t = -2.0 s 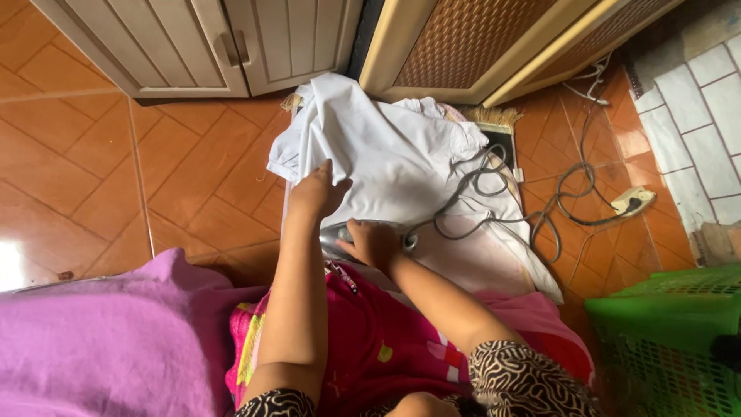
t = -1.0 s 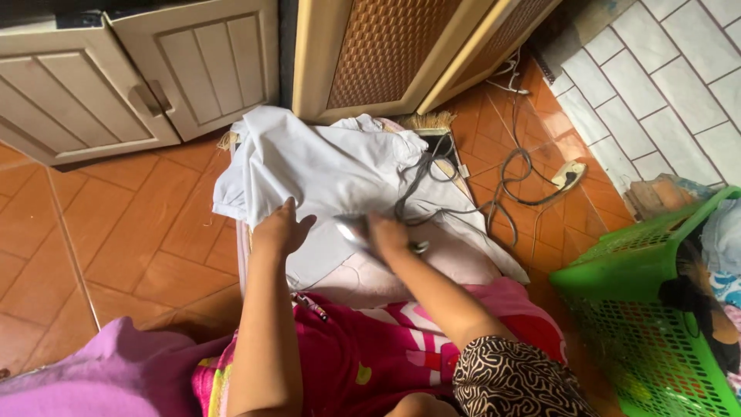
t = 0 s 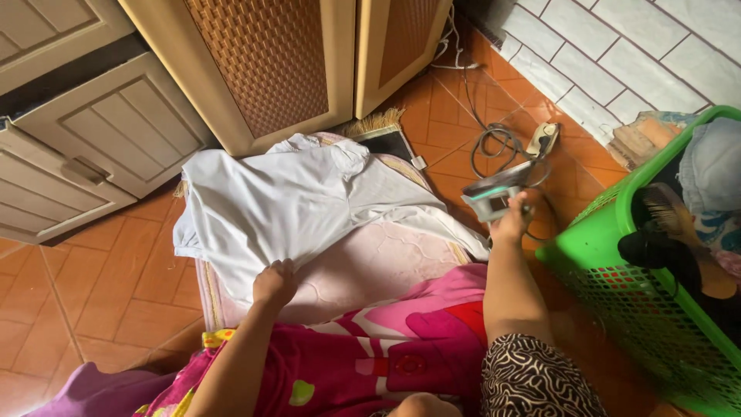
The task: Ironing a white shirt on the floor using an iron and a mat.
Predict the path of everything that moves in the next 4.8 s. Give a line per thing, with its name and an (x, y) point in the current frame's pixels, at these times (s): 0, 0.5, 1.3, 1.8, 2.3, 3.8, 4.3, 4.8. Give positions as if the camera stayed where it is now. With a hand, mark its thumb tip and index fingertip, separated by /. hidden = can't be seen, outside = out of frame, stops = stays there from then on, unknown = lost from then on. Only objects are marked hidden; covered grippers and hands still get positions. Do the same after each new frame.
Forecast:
white long-sleeved shirt: (284, 208) (295, 248) (312, 206) (298, 78) (286, 235) (277, 246) (249, 238) (252, 224)
left hand: (296, 267)/(289, 270) (333, 347)/(319, 338) (153, 186)/(152, 186) outside (319, 267)/(308, 257) (218, 276)/(221, 273) (277, 305)/(273, 291) (275, 267)/(274, 265)
right hand: (531, 191)/(527, 193) (510, 185)/(527, 185) (479, 149)/(481, 136) (599, 133)/(611, 102) (309, 390)/(301, 354) (339, 283)/(340, 287) (353, 251)/(356, 242) (345, 194)/(337, 169)

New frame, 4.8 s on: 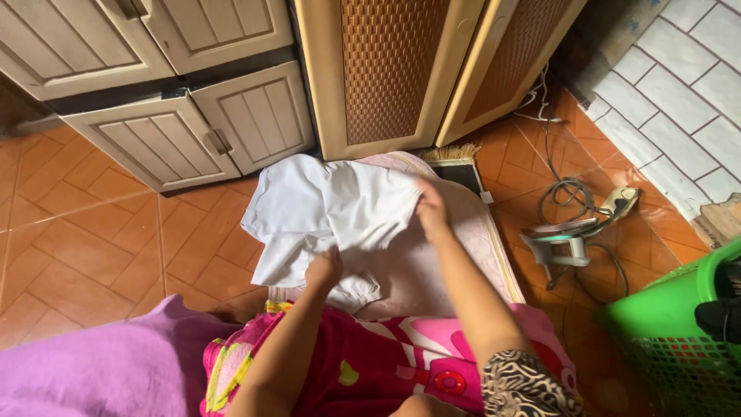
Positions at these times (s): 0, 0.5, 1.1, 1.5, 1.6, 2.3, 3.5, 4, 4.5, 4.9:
white long-sleeved shirt: (330, 214) (365, 232) (391, 205) (432, 211) (438, 201) (414, 172) (398, 203) (401, 211) (402, 212) (398, 219)
grey and teal corded iron: (560, 242) (560, 242) (560, 242) (560, 242) (560, 242) (560, 242) (560, 242) (560, 242) (579, 246) (566, 245)
left hand: (340, 257)/(338, 256) (374, 129)/(363, 111) (356, 144)/(330, 55) (297, 110)/(295, 104) (293, 104)/(289, 96) (274, 67)/(270, 66) (361, 280)/(364, 270) (359, 274)/(357, 270) (357, 283)/(358, 278) (361, 287)/(360, 285)
right hand: (417, 207)/(415, 184) (473, 173)/(479, 130) (509, 159)/(517, 140) (591, 119)/(589, 107) (621, 113)/(609, 100) (619, 83)/(616, 65) (448, 290)/(446, 271) (467, 288)/(469, 287) (586, 266)/(609, 261) (569, 256)/(587, 257)

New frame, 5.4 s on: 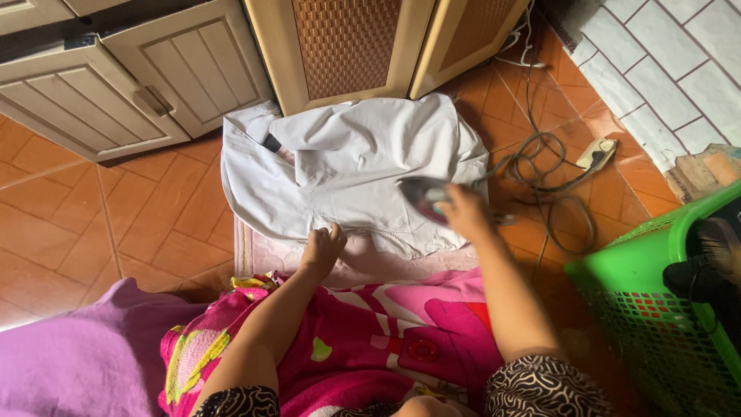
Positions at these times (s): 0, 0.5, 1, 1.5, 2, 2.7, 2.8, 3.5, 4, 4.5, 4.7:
grey and teal corded iron: (438, 202) (396, 227) (395, 226) (395, 231) (396, 231) (378, 207) (368, 210) (343, 230) (338, 238) (350, 233) (355, 233)
left hand: (333, 248)/(341, 230) (333, 254)/(335, 236) (350, 278)/(352, 244) (371, 286)/(369, 250) (361, 286)/(347, 266) (277, 221)/(260, 222) (276, 225)/(258, 230) (270, 235)/(267, 233) stops
right hand: (437, 203)/(445, 189) (384, 222)/(393, 207) (384, 220)/(393, 205) (377, 224)/(397, 213) (376, 228)/(399, 218) (362, 209)/(382, 198) (352, 215)/(369, 202) (328, 242)/(341, 226) (319, 244)/(337, 227) (335, 243)/(351, 225) (342, 247)/(355, 229)

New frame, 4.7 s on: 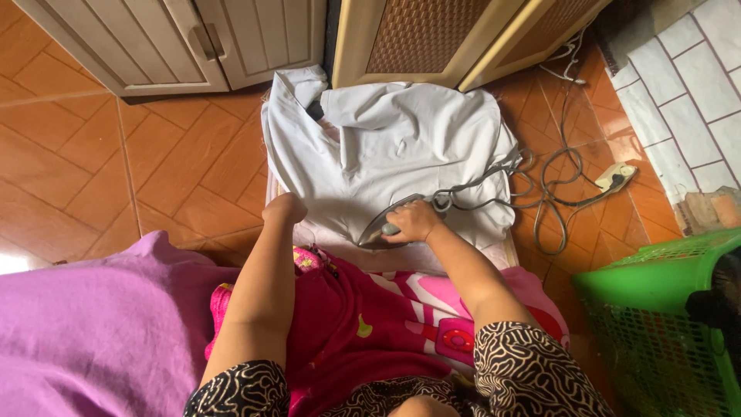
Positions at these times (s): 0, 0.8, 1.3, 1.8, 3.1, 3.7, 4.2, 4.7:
grey and teal corded iron: (396, 225) (433, 224) (440, 232) (383, 221) (417, 231) (366, 210) (449, 222) (444, 230)
right hand: (381, 236)/(395, 220) (417, 218)/(438, 212) (429, 220)/(450, 218) (366, 221)/(385, 211) (404, 230)/(423, 219) (348, 203)/(371, 193) (435, 211)/(459, 206) (431, 221)/(452, 215)

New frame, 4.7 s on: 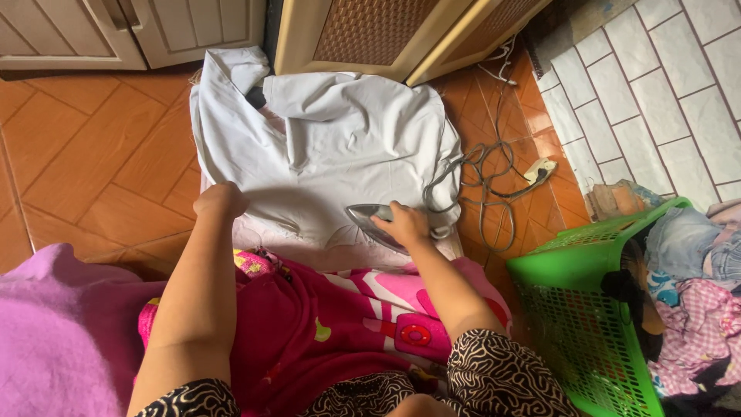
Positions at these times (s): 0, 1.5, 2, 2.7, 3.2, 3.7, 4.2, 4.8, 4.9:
grey and teal corded iron: (386, 226) (346, 217) (282, 198) (420, 223) (396, 220) (341, 205) (315, 206) (416, 216) (404, 216)
right hand: (373, 217)/(393, 211) (332, 218)/(351, 205) (271, 183)/(291, 175) (407, 210)/(428, 204) (385, 211)/(407, 205) (324, 200)/(347, 191) (299, 197)/(321, 188) (406, 198)/(426, 200) (398, 207)/(416, 206)

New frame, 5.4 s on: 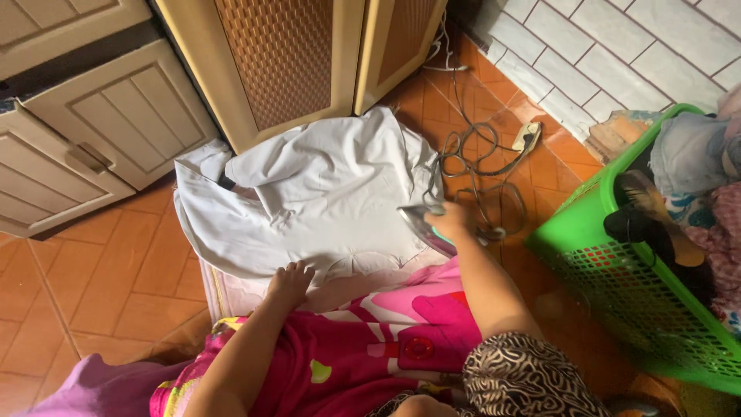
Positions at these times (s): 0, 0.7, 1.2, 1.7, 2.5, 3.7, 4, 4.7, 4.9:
white long-sleeved shirt: (315, 199) (290, 195) (284, 197) (284, 203) (358, 146) (224, 174) (208, 169) (220, 248) (217, 244)
grey and teal corded iron: (433, 228) (475, 188) (465, 186) stops
left hand: (303, 292)/(305, 267) (156, 269)/(148, 272) (315, 268)/(308, 244) (322, 237)/(319, 234) (202, 114)/(189, 101) unknown
right hand: (423, 215)/(435, 212) (502, 184)/(489, 187) (471, 187)/(470, 189) (440, 193)/(451, 166) (478, 20)/(470, 1) (476, 92)/(481, 98) (345, 46)/(341, 49) (401, 241)/(411, 235) (420, 243)/(435, 238)

